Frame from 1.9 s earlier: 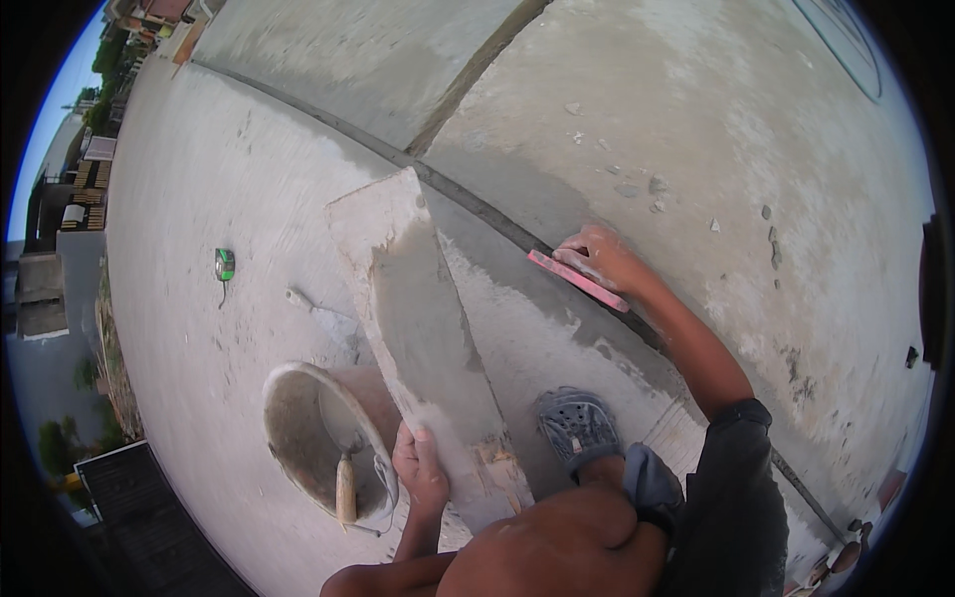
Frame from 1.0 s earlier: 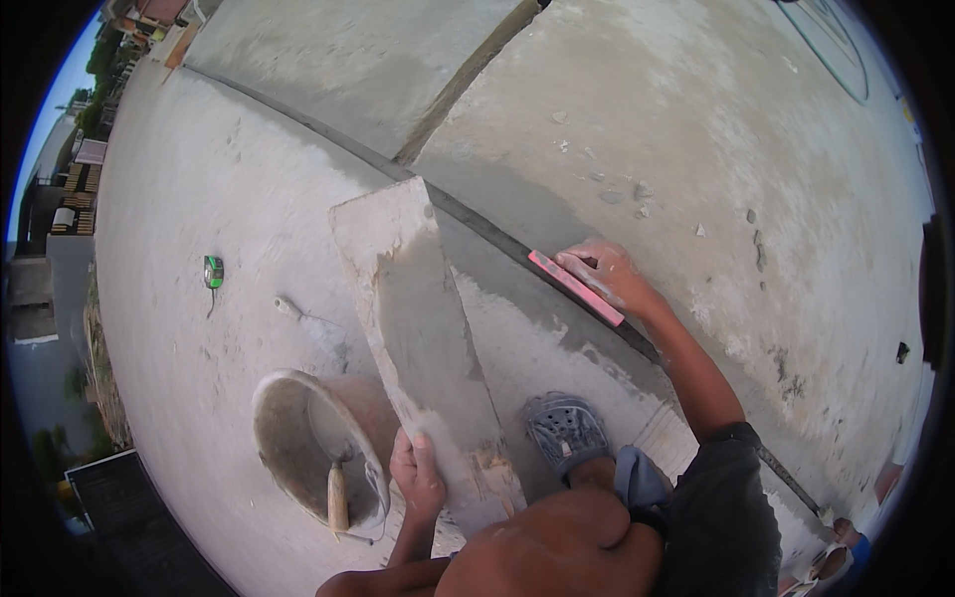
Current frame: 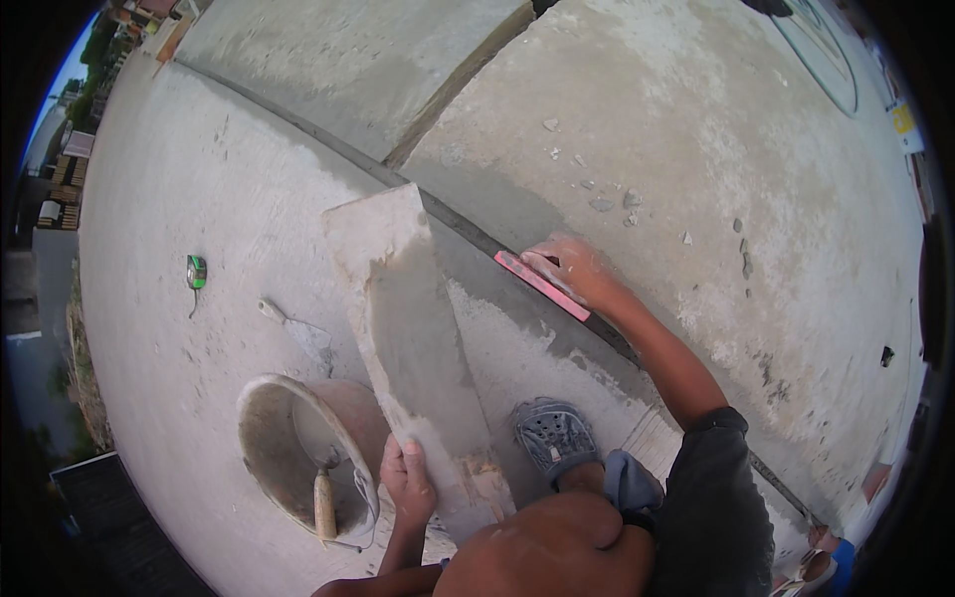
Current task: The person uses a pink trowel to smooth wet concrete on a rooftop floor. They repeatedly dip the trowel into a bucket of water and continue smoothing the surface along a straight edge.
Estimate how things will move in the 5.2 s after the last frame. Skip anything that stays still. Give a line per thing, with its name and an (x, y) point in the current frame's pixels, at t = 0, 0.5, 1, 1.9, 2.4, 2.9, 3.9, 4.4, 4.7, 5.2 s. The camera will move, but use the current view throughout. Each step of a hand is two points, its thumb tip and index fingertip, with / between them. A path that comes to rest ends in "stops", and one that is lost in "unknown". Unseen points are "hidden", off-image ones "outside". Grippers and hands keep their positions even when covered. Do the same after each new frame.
pink float trowel: (542, 285) (675, 367) (723, 419) (510, 329) (471, 363) (465, 267) (496, 409) (540, 347) (559, 374) (352, 386)
wooden board with mortar: (413, 358) (430, 364) (414, 340) (401, 383) (402, 380) (400, 376) (408, 391) (434, 389) (463, 393) (475, 394)
left hand: (408, 444)/(415, 423) (417, 437)/(431, 423) (397, 398)/(410, 379) (400, 465)/(405, 444) (404, 467)/(409, 444) (399, 467)/(407, 446) (403, 475)/(409, 453) (428, 456)/(436, 434) (447, 436)/(458, 424) (459, 424)/(461, 403)
right hand: (530, 263)/(530, 260) (664, 341)/(661, 340) (731, 395)/(712, 376) (495, 328)/(497, 303) (463, 344)/(458, 324) (461, 278)/(456, 258) (482, 393)/(479, 372) (535, 338)/(537, 313) (545, 347)/(534, 317) (347, 423)/(340, 417)

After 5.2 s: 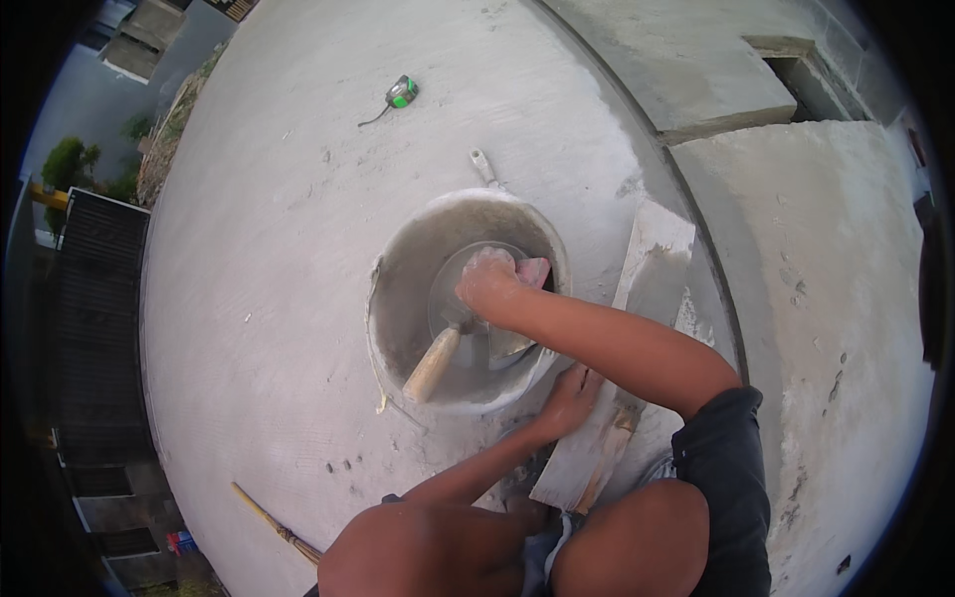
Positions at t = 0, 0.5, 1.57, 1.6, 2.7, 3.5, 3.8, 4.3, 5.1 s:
pink float trowel: (525, 275) (451, 328) (701, 354) (692, 355) (656, 382) (707, 396) (675, 366) (697, 361) (692, 359)
wooden board with mortar: (627, 351) (618, 332) (597, 330) (597, 326) (603, 330) (614, 356) (600, 361) (601, 354) (608, 352)
left hand: (601, 367)/(602, 354) (578, 382)/(579, 375) (559, 368)/(561, 356) (560, 368)/(562, 356) (571, 366)/(575, 359) (589, 366)/(590, 364) (575, 370)/(577, 366) stops
right hand: (493, 304)/(487, 295) (444, 314)/(457, 312) (683, 361)/(696, 340) (681, 361)/(693, 339) (651, 372)/(656, 350) (715, 378)/(700, 367) (680, 348)/(682, 330) (699, 346)/(698, 330) (686, 358)/(685, 335)

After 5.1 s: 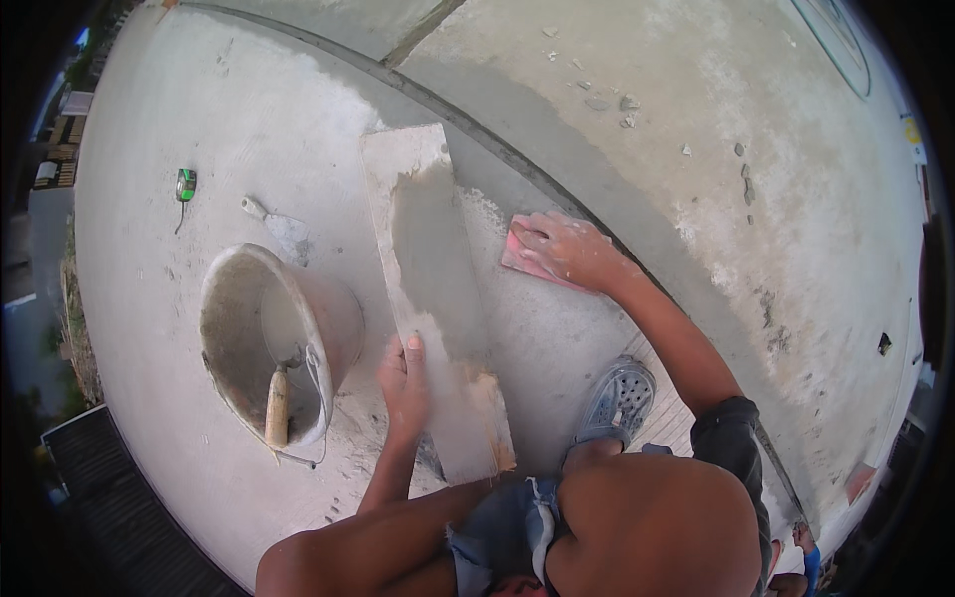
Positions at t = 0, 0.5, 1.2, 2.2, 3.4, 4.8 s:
pink float trowel: (540, 254) (569, 294) (573, 275) (529, 279) (567, 292) (353, 328)
wooden board with mortar: (436, 301) (438, 295) (442, 291) (419, 286) (425, 291) (440, 268)
left hand: (411, 339)/(421, 331) (413, 337)/(424, 327) (421, 342)/(431, 330) (400, 340)/(409, 328) (399, 334)/(408, 321) (435, 318)/(438, 304)
right hand: (530, 257)/(518, 234) (547, 274)/(534, 264) (565, 262)/(564, 235) (513, 261)/(507, 239) (557, 279)/(560, 247) (326, 329)/(326, 320)

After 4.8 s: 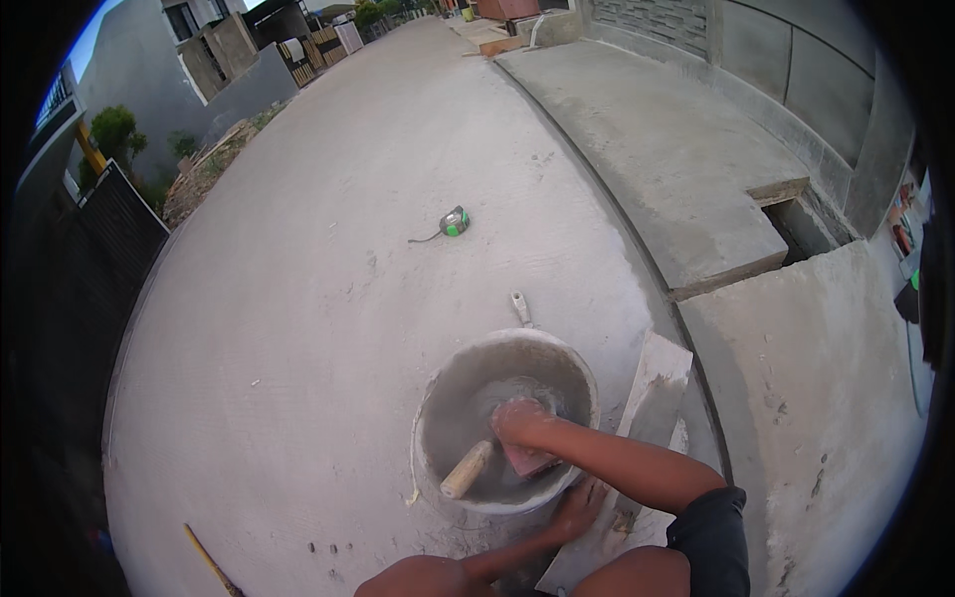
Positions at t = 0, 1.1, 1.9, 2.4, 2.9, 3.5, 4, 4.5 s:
pink float trowel: (527, 448) (482, 443) (492, 449) (672, 496) (688, 437) (658, 457) (680, 427) (644, 497)
wooden board with mortar: (630, 452) (617, 463) (601, 445) (603, 424) (608, 428) (618, 430) (622, 430) (613, 434)
left hand: (605, 483)/(603, 474) (590, 502)/(588, 481) (584, 472)/(583, 473) (584, 444)/(584, 441) (585, 456)/(584, 453) (594, 455)/(593, 450) (599, 456)/(598, 452) (591, 457)/(591, 453)
right hand: (508, 432)/(506, 425) (477, 428)/(485, 428) (515, 425)/(491, 392) (670, 491)/(682, 468) (681, 435)/(689, 416) (659, 440)/(662, 423) (679, 417)/(686, 400) (643, 469)/(648, 451)

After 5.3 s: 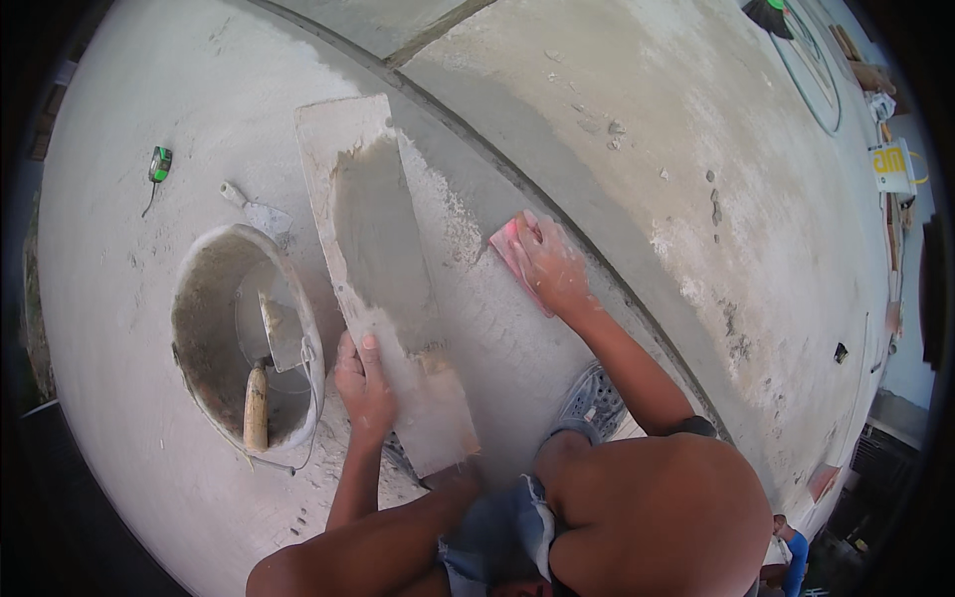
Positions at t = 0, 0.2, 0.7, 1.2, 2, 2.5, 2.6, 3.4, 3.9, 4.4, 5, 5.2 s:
pink float trowel: (524, 257) (491, 354) (498, 231) (498, 285) (533, 291) (441, 191) (501, 249) (565, 318) (542, 278) (505, 300) (545, 185) (485, 139)
wooden board with mortar: (382, 281) (383, 285) (382, 279) (385, 280) (389, 280) (372, 270) (376, 275) (374, 286) (388, 279) (434, 296) (391, 292) (375, 296)
left hand: (367, 337)/(374, 323) (366, 335)/(373, 322) (368, 335)/(373, 323) (371, 335)/(378, 323) (373, 341)/(377, 328) (359, 326)/(364, 314) (365, 333)/(370, 321) (365, 348)/(368, 332) (371, 331)/(380, 320) (402, 313)/(415, 306) (369, 334)/(376, 323) (355, 341)/(362, 332)
right hand: (508, 260)/(512, 239) (487, 331)/(480, 304) (491, 239)/(494, 216) (491, 278)/(490, 254) (526, 286)/(532, 257) (438, 190)/(440, 171) (500, 245)/(504, 220) (552, 313)/(561, 301) (540, 274)/(545, 260) (501, 282)/(485, 257) (545, 146)/(527, 149) (475, 105)/(475, 119)

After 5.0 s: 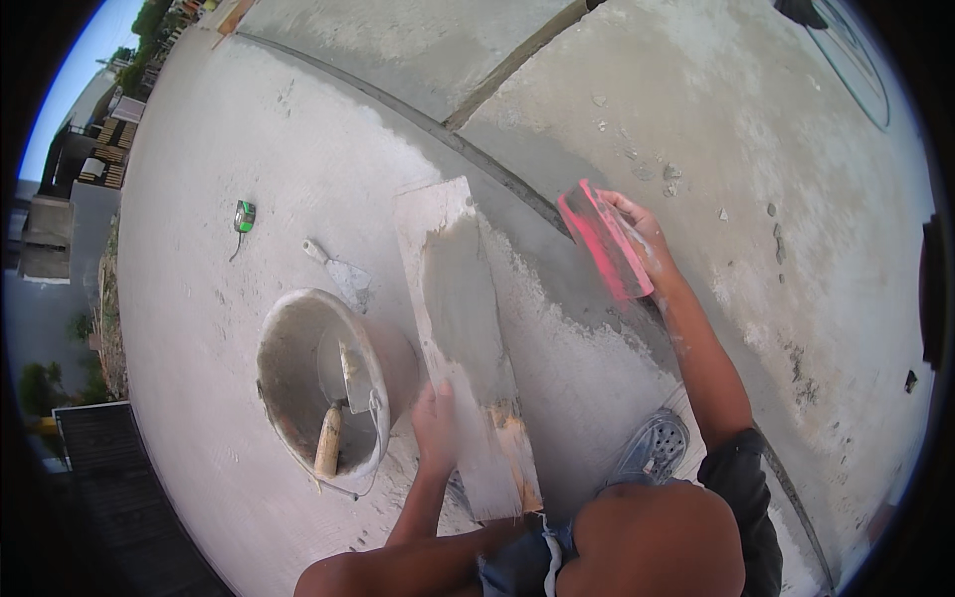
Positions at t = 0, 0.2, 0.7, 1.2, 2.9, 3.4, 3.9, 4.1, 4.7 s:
pink float trowel: (604, 243) (548, 197) (523, 199) (536, 209) (658, 368) (598, 393) (583, 302) (582, 303) (536, 367)
wooden board with mortar: (464, 346) (450, 349) (443, 352) (452, 348) (482, 349) (464, 336) (456, 342) stops
left hand: (442, 384)/(450, 373) (429, 388)/(437, 380) (425, 395)/(436, 384) (432, 390)/(443, 379) (457, 387)/(471, 378) (438, 378)/(451, 365) stops
right hand: (600, 204)/(585, 207) (534, 165)/(537, 177) (507, 175)/(514, 181) (519, 187)/(521, 186) (673, 319)/(648, 321) (594, 369)/(585, 355) (588, 310)/(585, 287) (585, 317)/(580, 286) (536, 364)/(531, 343)

